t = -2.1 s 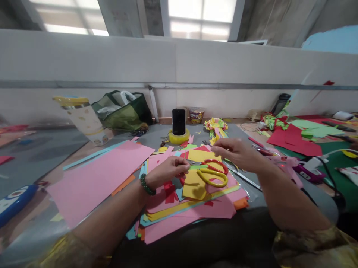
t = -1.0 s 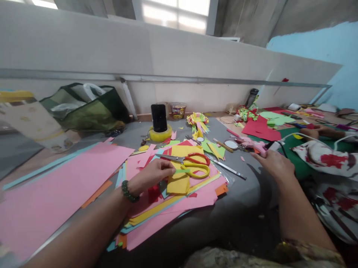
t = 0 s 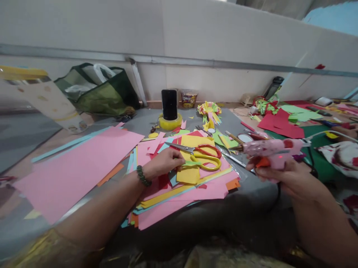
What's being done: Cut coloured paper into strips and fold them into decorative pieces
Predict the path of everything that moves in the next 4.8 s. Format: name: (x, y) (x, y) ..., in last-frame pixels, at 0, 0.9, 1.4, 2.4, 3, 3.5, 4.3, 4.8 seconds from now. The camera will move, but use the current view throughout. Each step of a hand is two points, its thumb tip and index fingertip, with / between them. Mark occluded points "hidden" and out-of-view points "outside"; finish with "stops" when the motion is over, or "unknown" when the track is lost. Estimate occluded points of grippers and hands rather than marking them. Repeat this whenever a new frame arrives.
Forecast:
pink hot glue gun: (277, 151) (213, 164) (212, 164) (214, 159) (254, 138) (260, 140) (271, 144) (271, 144)
small green paper strip: (190, 164) (188, 166) (188, 166) (189, 166) (186, 147) (183, 140) (188, 137) (184, 136)
left hand: (187, 163)/(183, 168) (185, 165)/(183, 170) (184, 165)/(181, 170) (184, 166)/(182, 170) (184, 150)/(174, 155) (182, 146)/(172, 146) (183, 141)/(177, 146) (180, 139)/(176, 145)
right hand: (253, 167)/(253, 162) (208, 175)/(224, 181) (207, 174)/(227, 180) (210, 169)/(231, 176) (251, 139)/(252, 152) unknown

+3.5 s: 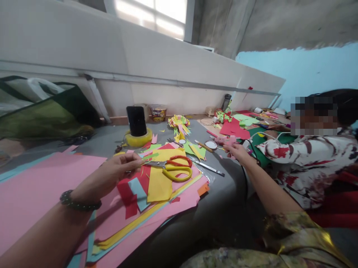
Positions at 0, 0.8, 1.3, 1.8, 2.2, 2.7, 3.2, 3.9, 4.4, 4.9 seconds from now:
pink hot glue gun: (219, 146) (227, 148) stops
small green paper strip: (150, 157) (155, 153) (151, 153) (153, 157) (154, 158) (153, 160) (154, 162) (154, 163) (155, 164) (156, 165)
left hand: (149, 163)/(140, 165) (150, 158)/(144, 164) (147, 156)/(143, 163) (149, 161)/(148, 166) (151, 163)/(154, 168) (149, 166)/(151, 171) (151, 167)/(153, 174) (154, 167)/(149, 171) (157, 167)/(155, 170) (158, 165)/(157, 172)

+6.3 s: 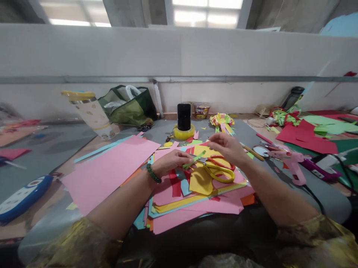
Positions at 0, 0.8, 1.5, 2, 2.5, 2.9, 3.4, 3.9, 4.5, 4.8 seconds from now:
small green paper strip: (195, 159) (190, 148) (202, 164) (205, 169) (187, 149) (181, 145) (200, 157) (204, 162) (207, 154) (246, 147)
scissors with red and yellow handles: (211, 165) (250, 171) (255, 205) (247, 203) (240, 166) (232, 169) stops
left hand: (199, 163)/(195, 165) (191, 151)/(191, 152) (203, 169)/(203, 170) (207, 175)/(205, 177) (190, 148)/(190, 150) (184, 146)/(184, 148) (200, 160)/(198, 165) (205, 166)/(204, 170) (205, 159)/(206, 163) (195, 144)/(193, 149)
right hand: (207, 146)/(209, 144) (252, 180)/(244, 157) (264, 231)/(235, 192) (239, 221)/(230, 198) (234, 166)/(238, 169) (230, 164)/(230, 167) (211, 150)/(208, 152) (213, 160)/(211, 162) (221, 149)/(224, 150) (244, 143)/(250, 141)

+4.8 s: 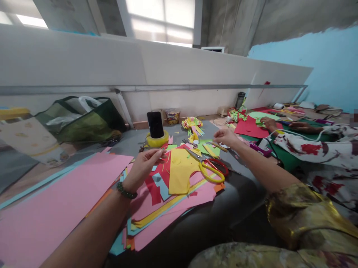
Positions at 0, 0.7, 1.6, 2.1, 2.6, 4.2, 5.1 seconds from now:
left hand: (167, 149)/(167, 154) (151, 145)/(150, 146) (168, 152)/(168, 153) (212, 149)/(209, 152) unknown
right hand: (211, 141)/(215, 138) (216, 144)/(215, 142) (213, 136)/(209, 134) (210, 137)/(207, 135) (258, 157)/(254, 153) (244, 182)/(241, 181) (209, 174)/(206, 169)

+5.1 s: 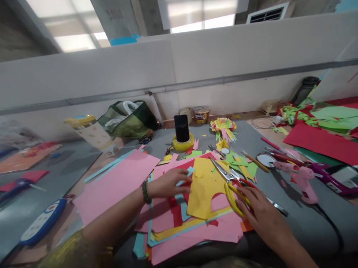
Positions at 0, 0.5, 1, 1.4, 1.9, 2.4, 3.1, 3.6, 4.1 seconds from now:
scissors with red and yellow handles: (233, 186) (233, 185) (234, 184) (263, 198) (294, 212) (296, 200) (280, 197) (292, 206) (292, 206)
stack of coloured paper sheets: (190, 212) (190, 212) (190, 212) (192, 210) (193, 200) (192, 201) (190, 201) (188, 201) (195, 209)
yellow paper with curved cutout: (205, 185) (205, 185) (205, 185) (211, 190) (212, 187) (215, 189) (213, 186) (213, 188) hidden
left hand: (191, 186)/(193, 180) (193, 155)/(191, 155) (201, 170)/(198, 156) (199, 170)/(199, 157) (199, 248)/(208, 202) (189, 243)/(202, 218) (190, 245)/(195, 205) (182, 231)/(191, 209) unknown
right hand: (237, 199)/(233, 189) (238, 200)/(233, 189) (247, 199)/(240, 193) (282, 216)/(274, 211) (319, 233)/(309, 228) (321, 221)/(306, 213) (291, 210)/(285, 204) (240, 220)/(234, 215) (242, 241)/(234, 234)

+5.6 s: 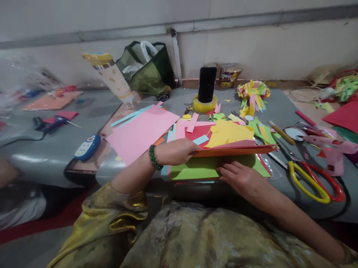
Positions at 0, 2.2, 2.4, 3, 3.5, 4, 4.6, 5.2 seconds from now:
large lime green paper sheet: (210, 169) (285, 181) (216, 172) (213, 157) (209, 141) (199, 140) (202, 138) (205, 139)
stack of coloured paper sheets: (215, 146) (209, 166) stops
yellow paper with curved cutout: (228, 133) hidden hidden hidden (248, 135) stops
left hand: (193, 153)/(196, 159) (185, 136)/(177, 109) (178, 142)/(190, 140) (168, 136)/(178, 137) (187, 165)/(197, 163) (174, 160)/(183, 161) (175, 154)/(177, 159) (176, 152)/(174, 160)

